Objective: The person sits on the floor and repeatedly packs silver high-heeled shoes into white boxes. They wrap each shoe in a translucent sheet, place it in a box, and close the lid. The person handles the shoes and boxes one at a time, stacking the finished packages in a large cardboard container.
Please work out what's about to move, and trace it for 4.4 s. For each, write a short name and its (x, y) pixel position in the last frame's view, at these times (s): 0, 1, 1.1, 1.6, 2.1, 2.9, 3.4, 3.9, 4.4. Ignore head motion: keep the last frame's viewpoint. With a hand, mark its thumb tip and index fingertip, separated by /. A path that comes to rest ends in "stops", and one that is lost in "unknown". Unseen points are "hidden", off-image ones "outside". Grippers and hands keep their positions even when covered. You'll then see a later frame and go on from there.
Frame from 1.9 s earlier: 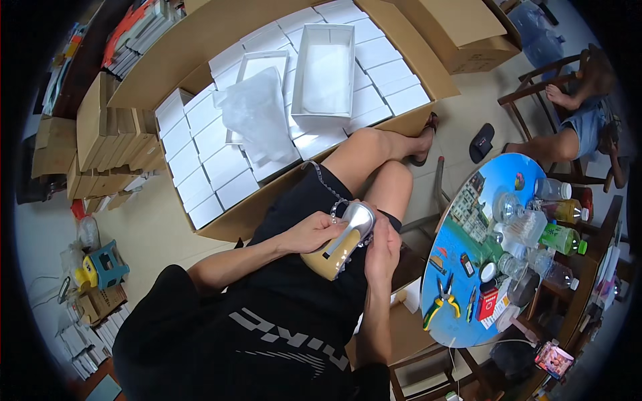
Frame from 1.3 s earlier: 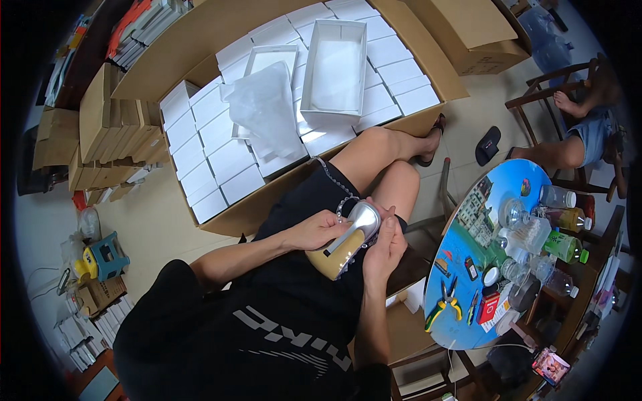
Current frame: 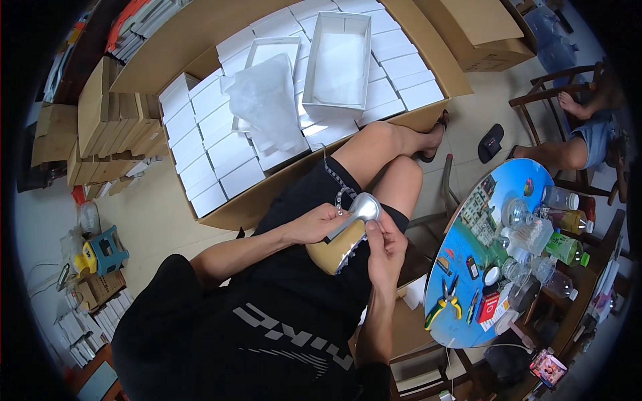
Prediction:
silver studded high-heeled sandal: (345, 238) (346, 241) (346, 242) (347, 242) (350, 244) (354, 204) (370, 201) (382, 225) (386, 233)
left hand: (352, 215)/(351, 235) (355, 222)/(350, 240) (355, 224)/(349, 240) (355, 224)/(351, 240) (358, 232)/(352, 245) (351, 196)/(345, 209) (369, 205)/(368, 203) (373, 237)/(391, 226) (361, 253)/(362, 250)
right hand: (370, 221)/(366, 208) (373, 223)/(371, 209) (373, 222)/(372, 209) (372, 225)/(372, 211) (379, 225)/(375, 215) (389, 213)/(413, 201) (391, 210)/(412, 198) (421, 244)/(425, 233) (377, 259)/(382, 256)

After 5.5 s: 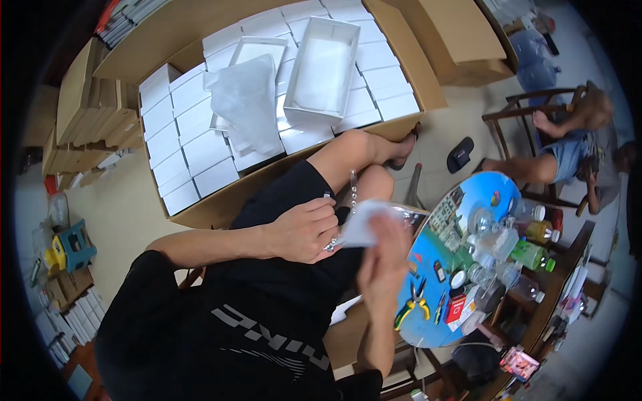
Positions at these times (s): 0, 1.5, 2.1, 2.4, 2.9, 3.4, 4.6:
silver studded high-heeled sandal: (386, 217) (366, 202) (359, 213) (361, 237) (346, 191) (354, 184) (397, 205)
small white foam insert: (367, 223) (364, 209) (369, 200) (375, 229) (351, 175) (356, 174) (415, 187)
left hand: (333, 244)/(334, 232) (336, 252)/(331, 238) (325, 237)/(327, 240) (320, 247)/(324, 252) (323, 218)/(324, 218) (320, 217)/(326, 221) (323, 96)/(315, 87)
right hand: (377, 246)/(371, 224) (376, 220)/(378, 209) (376, 233)/(404, 217) (331, 231)/(330, 219) (360, 244)/(360, 236) (318, 245)/(349, 220) (390, 251)/(378, 212)

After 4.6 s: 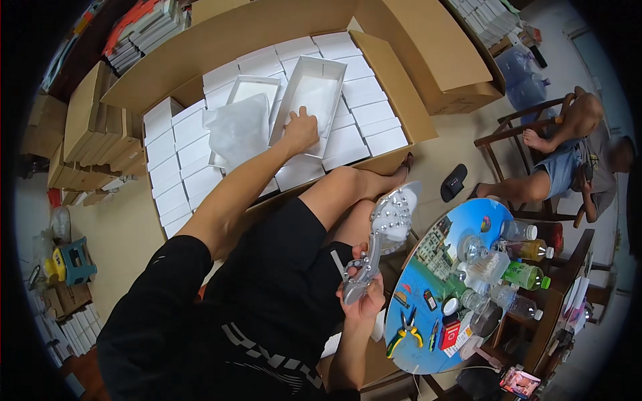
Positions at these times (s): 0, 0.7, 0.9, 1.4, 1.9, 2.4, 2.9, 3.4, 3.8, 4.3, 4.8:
silver studded high-heeled sandal: (381, 239) (364, 220) (363, 222) (327, 281) (327, 261) (345, 226) (345, 242) (315, 244) (326, 240) (332, 269) (310, 275)
silver sandal in translucent wrapping: (240, 132) (240, 132) (240, 132) (240, 132) (240, 132) (240, 132) (240, 132) (240, 132) (240, 132) (248, 142) (270, 89)
translucent white shoe bag: (312, 110) (315, 169) (316, 194) (319, 189) (333, 196) (345, 217) (342, 250) (313, 244) (314, 226) (321, 271) (303, 278)
small white foam insert: (398, 221) (359, 244) (348, 250) (324, 263) hidden hidden hidden hidden hidden hidden hidden
left hand: (315, 134)/(308, 126) (291, 215)/(302, 214) (297, 250)/(310, 239) (296, 229)/(298, 225) (288, 235)/(308, 223) (309, 259)/(333, 241) (300, 307)/(316, 301) (276, 234)/(289, 216) (319, 242)/(322, 220) (241, 154)/(226, 145) (265, 127)/(265, 123)
right hand: (375, 283)/(364, 246) (375, 267)/(395, 242) (370, 268)/(389, 242) (326, 311)/(326, 291) (342, 272)/(327, 252) (336, 237)/(359, 219) (336, 243)/(353, 227) (308, 261)/(316, 245) (343, 281)/(383, 256) (351, 278)/(360, 265) (325, 289)/(329, 277)

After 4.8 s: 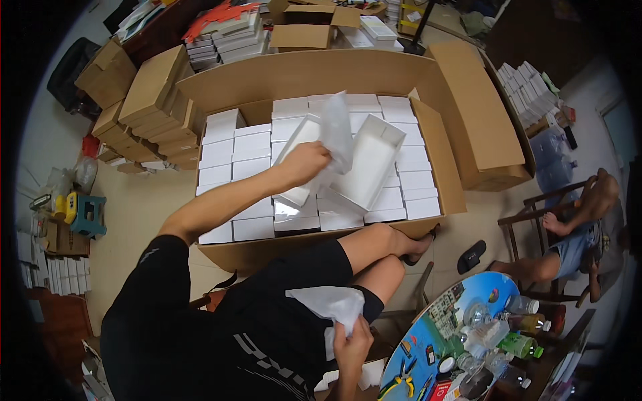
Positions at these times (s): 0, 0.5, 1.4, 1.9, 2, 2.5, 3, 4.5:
silver studded high-heeled sandal: (336, 306) (337, 327) (317, 296) (329, 301) (332, 304) (368, 338) hidden (325, 297)
silver sandal in translucent wrapping: (336, 135) (354, 163) (354, 181) stops
translucent white shoe bag: (330, 307) (330, 328) (315, 297) (326, 302) (329, 304) (367, 336) hidden (321, 298)
white foam sheet: hidden hidden hidden hidden hidden outside (357, 326) (352, 175)
left hand: (322, 168)/(322, 164) (341, 189)/(335, 187) (335, 283)/(344, 289) (339, 289)/(346, 298) (340, 291)/(346, 301) (347, 380)/(361, 383) (371, 314)/(381, 296) (357, 168)/(353, 153)
right hand: (341, 323)/(347, 313) (330, 334)/(335, 324) (341, 367)/(341, 366) (361, 361)/(359, 358) (359, 362)/(358, 359) outside outside (338, 306)/(359, 303)

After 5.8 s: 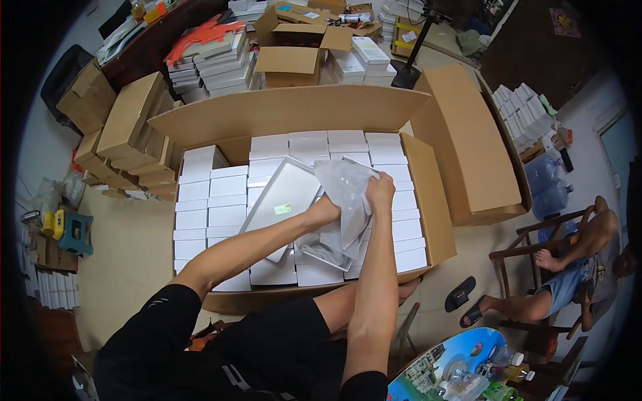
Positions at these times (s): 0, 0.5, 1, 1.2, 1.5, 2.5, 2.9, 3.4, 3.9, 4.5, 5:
white shoebox: (339, 226) (339, 226) (339, 226) (339, 226) (342, 215) (219, 173) (223, 141) (205, 135) (227, 148) hidden hidden
white shoebox lid: (281, 208) (279, 204) (314, 177) (333, 203) (342, 210) (220, 165) (225, 133) (210, 127) (228, 143) hidden hidden
left hand: (352, 207)/(355, 193) (302, 219)/(304, 193) (287, 159)/(295, 149) (315, 188)/(319, 182) (330, 193)/(327, 185) (210, 160)/(223, 164) (199, 166)/(196, 151) (208, 172)/(199, 159) (207, 174)/(198, 159) (246, 226)/(250, 209) (263, 258)/(270, 246)
right hand: (368, 176)/(377, 173) (348, 198)/(362, 190) (333, 193)/(354, 184) (344, 212)/(367, 207) (366, 222)/(372, 218) (249, 226)/(229, 186) (264, 162)/(253, 110) (237, 134)/(211, 104) (224, 181)/(229, 157) (317, 332)/(338, 327) (320, 319)/(335, 313)

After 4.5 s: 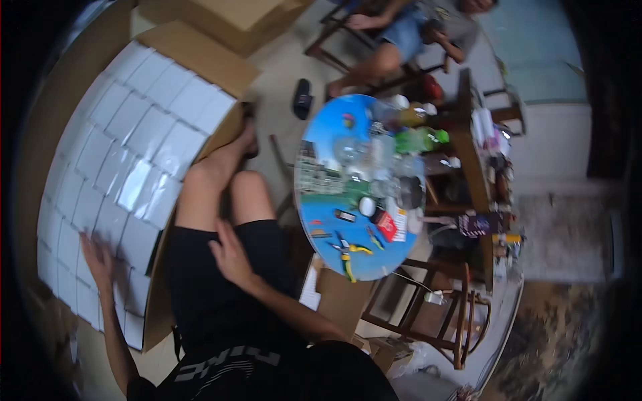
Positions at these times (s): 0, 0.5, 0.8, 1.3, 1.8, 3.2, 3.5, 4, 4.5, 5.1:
white shoebox: (135, 244) (135, 244) (130, 242) (80, 135) (178, 100) (178, 106) stops
white shoebox lid: hidden hidden (109, 229) (60, 123) (176, 92) (75, 293) stops
silver studded high-heeled sandal: hidden hidden hidden hidden hidden (231, 80) (182, 181) (206, 236) (218, 263) (218, 219)
left hand: (102, 246)/(90, 232) (134, 247)/(125, 233) (118, 252)/(108, 245) (29, 201)/(31, 185) (169, 149)/(162, 142) (122, 235)/(120, 222) (204, 219)/(204, 200) (222, 244)/(209, 226) (227, 250)/(215, 224) (218, 226)/(221, 215)
right hand: (215, 244)/(222, 222) (204, 233)/(210, 214) (203, 234)/(209, 216) (161, 209)/(161, 190) (185, 117)/(195, 115) (212, 109)/(214, 99) (214, 196)/(205, 182) (275, 275)/(265, 265) (249, 269)/(249, 264) (274, 231)/(267, 231)

